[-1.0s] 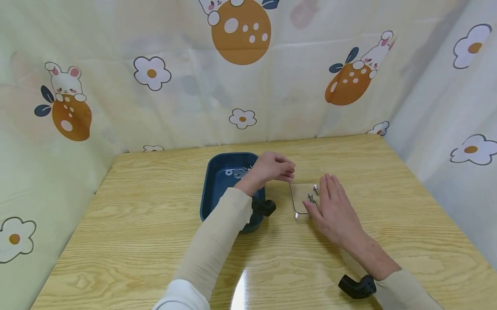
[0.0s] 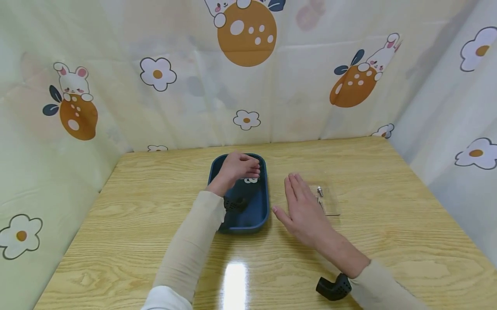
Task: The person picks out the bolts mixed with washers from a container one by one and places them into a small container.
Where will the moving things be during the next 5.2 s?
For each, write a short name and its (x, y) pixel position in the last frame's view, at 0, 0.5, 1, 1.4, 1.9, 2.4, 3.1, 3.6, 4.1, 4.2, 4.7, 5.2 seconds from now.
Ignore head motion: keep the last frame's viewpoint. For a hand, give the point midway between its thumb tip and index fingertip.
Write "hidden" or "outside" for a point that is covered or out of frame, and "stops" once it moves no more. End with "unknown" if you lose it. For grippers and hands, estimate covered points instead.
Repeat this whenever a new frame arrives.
silver socket-head bolt: hidden hidden hidden hidden hidden (262, 179) (265, 167) (283, 171) (297, 176) (299, 177) (309, 183) (316, 187)
left hand: (267, 162) (262, 171) (266, 174) (269, 177) (269, 177) (271, 174) (274, 162) (292, 165) (306, 170) (308, 171) (318, 177) (324, 180)
right hand: (287, 191) (272, 198) unknown

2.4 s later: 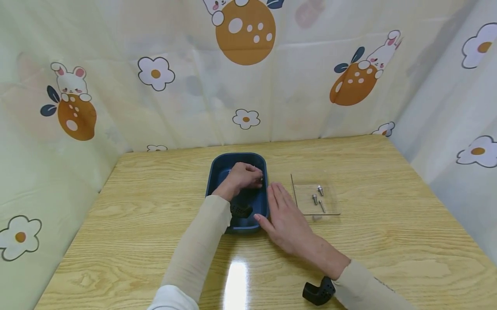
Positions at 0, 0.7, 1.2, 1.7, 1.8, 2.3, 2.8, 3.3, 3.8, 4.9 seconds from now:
silver socket-head bolt: (262, 178) (265, 167) (282, 170) (297, 175) (298, 177) (309, 182) (316, 186) (315, 192) (299, 198) (299, 198)
left hand: (270, 173) (274, 161) (292, 165) (306, 169) (308, 171) (318, 176) (324, 179) (324, 186) (324, 184) (292, 167)

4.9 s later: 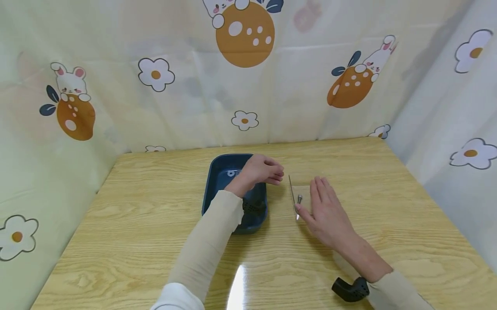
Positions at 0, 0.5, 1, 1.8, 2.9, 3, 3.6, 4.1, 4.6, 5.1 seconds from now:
left hand: (290, 168) (274, 167) (259, 168) (259, 167) (262, 168) (263, 169) (268, 173) (269, 174) (266, 172) (267, 168)
right hand: (311, 191) (294, 193) (277, 196) (268, 198) unknown

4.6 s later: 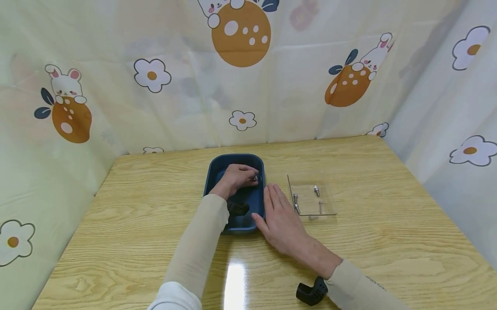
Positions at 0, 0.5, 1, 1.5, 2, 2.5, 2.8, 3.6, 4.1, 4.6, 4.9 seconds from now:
small thin silver bolt: (256, 177) (255, 174) (260, 171) (270, 169) (287, 173) (300, 177) (306, 180) (318, 202) stops
left hand: (265, 172) (265, 168) (270, 164) (280, 161) (297, 165) (310, 172) (315, 175) (316, 178) (310, 171) (292, 165) (283, 162)
right hand: (268, 199) (267, 199) (277, 195) (292, 192) unknown

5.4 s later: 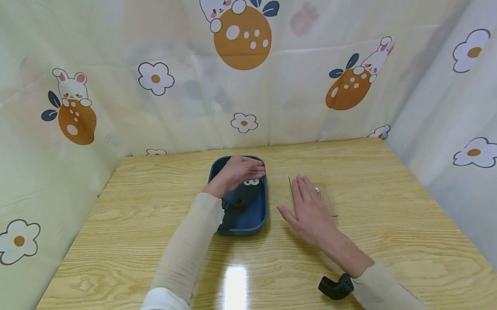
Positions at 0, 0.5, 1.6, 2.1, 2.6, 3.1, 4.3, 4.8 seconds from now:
short silver bolt: (248, 171) (248, 171) (248, 171) hidden hidden hidden (264, 169) (279, 169)
left hand: (269, 163) (253, 164) (250, 168) (258, 166) (266, 171) (270, 173) (273, 163) (287, 163)
right hand: (294, 192) (279, 197) (268, 202) unknown

